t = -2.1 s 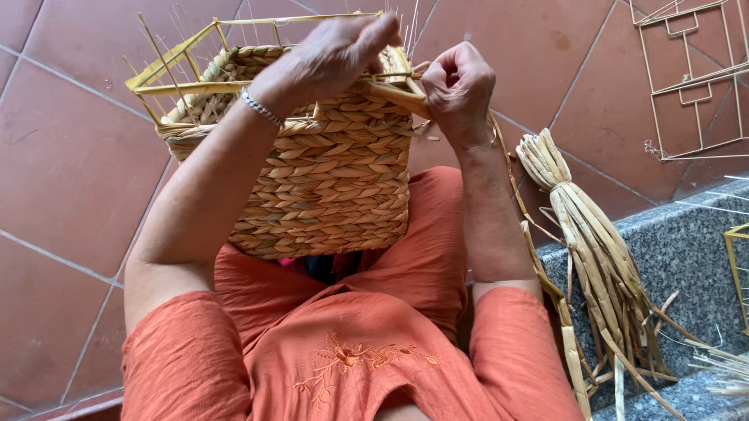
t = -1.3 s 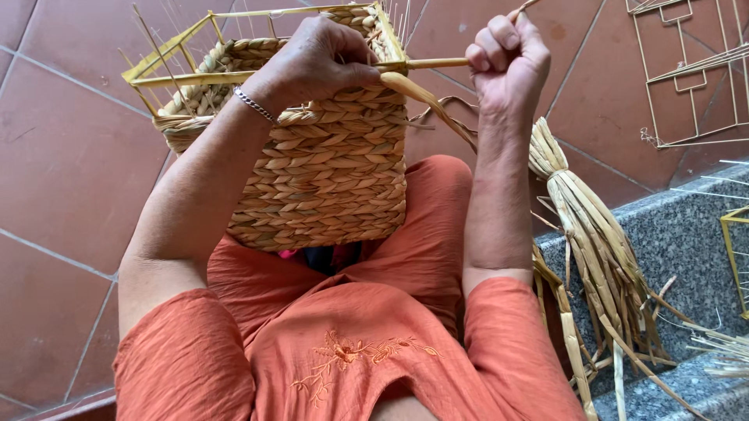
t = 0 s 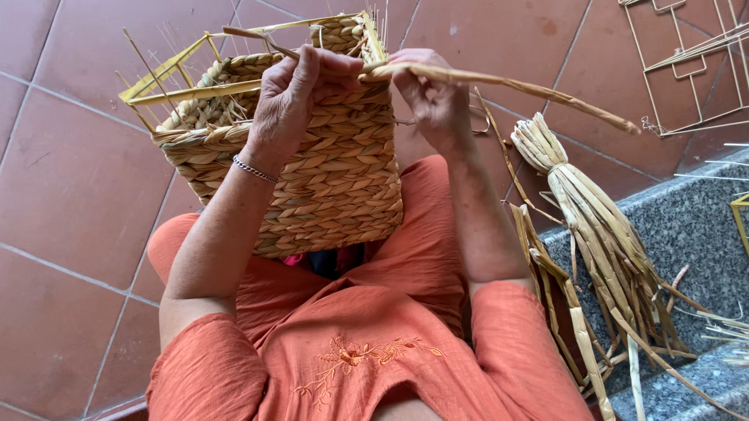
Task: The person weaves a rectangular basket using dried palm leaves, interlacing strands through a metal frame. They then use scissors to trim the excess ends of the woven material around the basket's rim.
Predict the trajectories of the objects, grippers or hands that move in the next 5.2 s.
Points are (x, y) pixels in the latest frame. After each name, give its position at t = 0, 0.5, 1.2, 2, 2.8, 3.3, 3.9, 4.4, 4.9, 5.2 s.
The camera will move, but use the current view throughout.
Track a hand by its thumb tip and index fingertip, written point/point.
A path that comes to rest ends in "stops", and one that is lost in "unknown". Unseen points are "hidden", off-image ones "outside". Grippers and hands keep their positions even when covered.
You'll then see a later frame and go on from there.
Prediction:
woven rectangular basket: (284, 146) (290, 142) (294, 141) (304, 137) (317, 125) (318, 127) (290, 131) (251, 152) (260, 161) (252, 163)
thick dried palm strand: (503, 82) (489, 55) (515, 40) (476, 88) (427, 122) (408, 122) (400, 106) (286, 163) (275, 191) (275, 191)
thin dried palm strand: (275, 47) (347, 61) hidden hidden (414, 66) (384, 88) hidden hidden (69, 215) (69, 215)
left hand: (306, 51)/(345, 66) (339, 81)/(344, 86) (392, 74)/(384, 66) (385, 79)/(362, 79) (365, 82)/(358, 99) (360, 75)/(364, 86) (259, 116)/(254, 117) (174, 155)/(175, 154) outside/(19, 135) (180, 182)/(141, 163)
right hand: (400, 71)/(397, 65) (412, 61)/(405, 59) (401, 77)/(413, 48) (519, 61)/(494, 47) (405, 101)/(403, 71) (398, 107)/(390, 79) (472, 64)/(463, 64) (372, 67)/(364, 59) (340, 105)/(346, 87) (334, 105)/(340, 85)

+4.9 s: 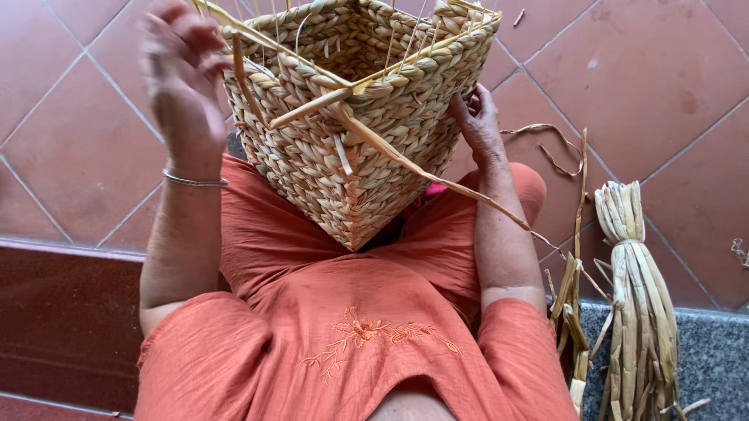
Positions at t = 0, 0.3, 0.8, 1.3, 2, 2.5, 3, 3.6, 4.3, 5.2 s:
woven rectangular basket: (351, 117) (354, 120) (434, 102) (434, 100) (431, 115) (428, 110) (428, 110) (424, 112) (444, 105) (431, 120)
thick dried palm strand: (439, 180) (439, 180) (439, 180) (439, 180) (386, 152) (352, 161) (327, 44) (415, 88) (404, 102) (408, 115)
thin dried palm strand: (267, 123) (267, 123) (267, 123) (226, 131) (332, 86) (339, 98) (352, 104) (394, 138) (394, 138) (416, 77)
left hand: (149, 28)/(182, 9) (291, 111)/(264, 78) (312, 74)/(337, 73) (322, 117)/(305, 65) (356, 99)/(353, 79) (347, 96)/(347, 87) (346, 72)/(337, 63) (358, 94)/(358, 80) (375, 61)/(377, 49) (379, 80)/(366, 79)
right hand: (454, 97)/(464, 81) (451, 96)/(463, 78) (499, 126)/(534, 113) (505, 121)/(553, 104) (382, 82)/(385, 63) (374, 107)/(382, 93) (361, 100)/(358, 90) (389, 81)/(415, 84) (380, 136)/(404, 95) (433, 66)/(440, 74)

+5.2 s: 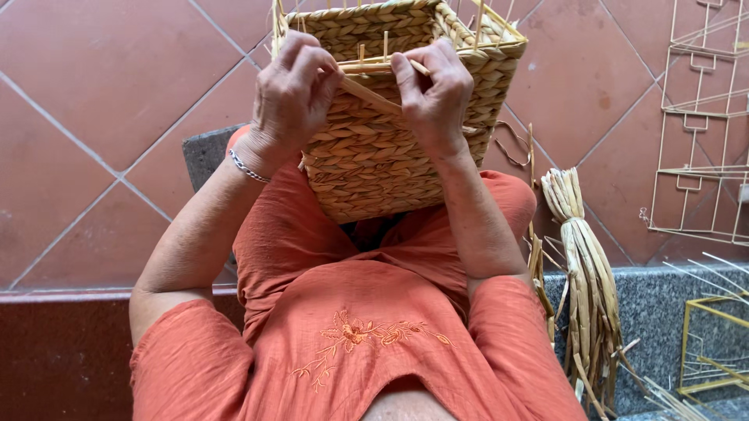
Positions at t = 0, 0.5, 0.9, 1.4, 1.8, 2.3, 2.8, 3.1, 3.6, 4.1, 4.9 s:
thick dried palm strand: (392, 108) (388, 104) (401, 77) (395, 71) (399, 94) (392, 83) (398, 91) (392, 95) (412, 105) (408, 111) (386, 115)
thin dried palm strand: (380, 67) (392, 86) (389, 91) (383, 94) (404, 97) (389, 92) (402, 62) (391, 78) (412, 79) (403, 84) hidden
left hand: (343, 67)/(329, 65) (352, 49)/(331, 4) (363, 98)/(368, 80) (360, 80)/(348, 84) (360, 47)/(361, 28) (367, 79)/(384, 49) (392, 71)/(382, 60) (377, 60)/(367, 60) (384, 63)/(386, 61) (391, 87)/(389, 80) (381, 87)/(402, 81)
right hand: (397, 56)/(403, 65) (403, 92)/(405, 107) (401, 71)/(411, 76) (397, 68)/(421, 72) (405, 98)/(411, 88) (389, 104)/(412, 97) (400, 63)/(424, 74) (400, 78)/(425, 97) (431, 123)/(434, 113) (412, 94)/(412, 88) (391, 106)/(401, 106)

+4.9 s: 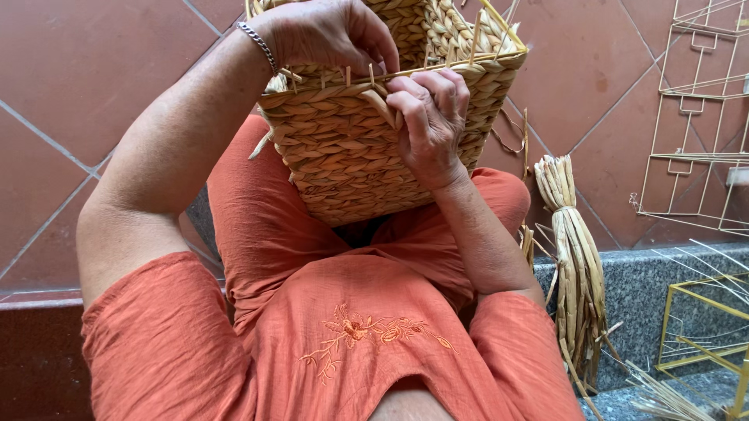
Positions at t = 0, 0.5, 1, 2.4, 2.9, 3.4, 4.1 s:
thick dried palm strand: (380, 108) (375, 109) (381, 83) hidden hidden hidden hidden
left hand: (375, 79)/(397, 72) (385, 80)/(386, 77) (397, 45)/(383, 54) (406, 4)/(393, 15) (400, 45)/(404, 45) (396, 69)/(396, 68) (197, 31)/outside
right hand: (386, 98)/(396, 97) (380, 104)/(389, 95) (388, 92)/(408, 81) (399, 82)/(418, 78) (393, 100)/(402, 76) (384, 106)/(397, 76) (491, 116)/(517, 101)

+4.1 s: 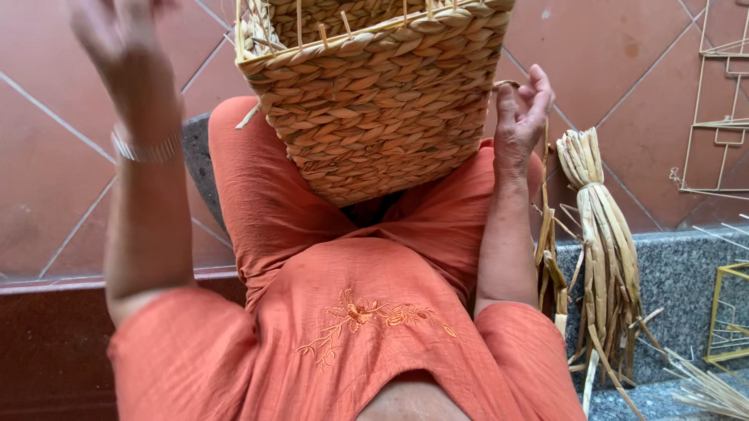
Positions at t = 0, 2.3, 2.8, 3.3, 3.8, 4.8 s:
woven rectangular basket: (374, 82) (318, 91) (343, 72) (334, 79) (359, 105) (365, 88)
black-handled scissors: hidden hidden (633, 390) (633, 390) (547, 392) (472, 130)
left hand: (186, 31)/outside (247, 54)/(229, 38) (236, 39)/(248, 38) (245, 43)/(239, 31) (311, 75)/(271, 43) (271, 41)/(257, 39)

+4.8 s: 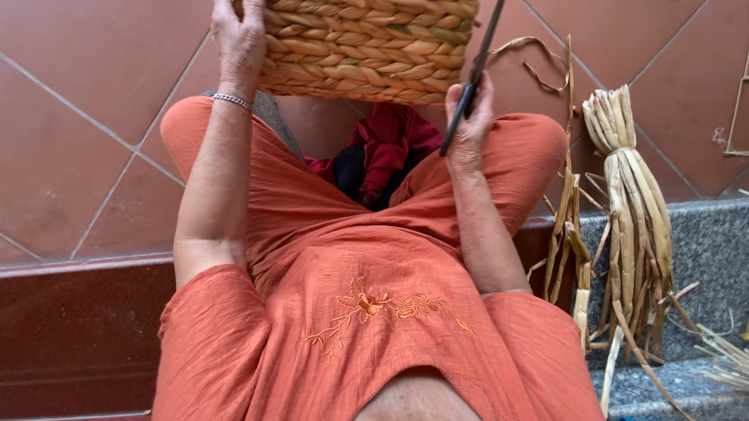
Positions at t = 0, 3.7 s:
woven rectangular basket: (363, 41) (358, 69)
black-handled scissors: (474, 80) (411, 74)
left hand: outside (280, 45)/(277, 49)
right hand: (457, 92)/(477, 70) (425, 114)/(431, 56)

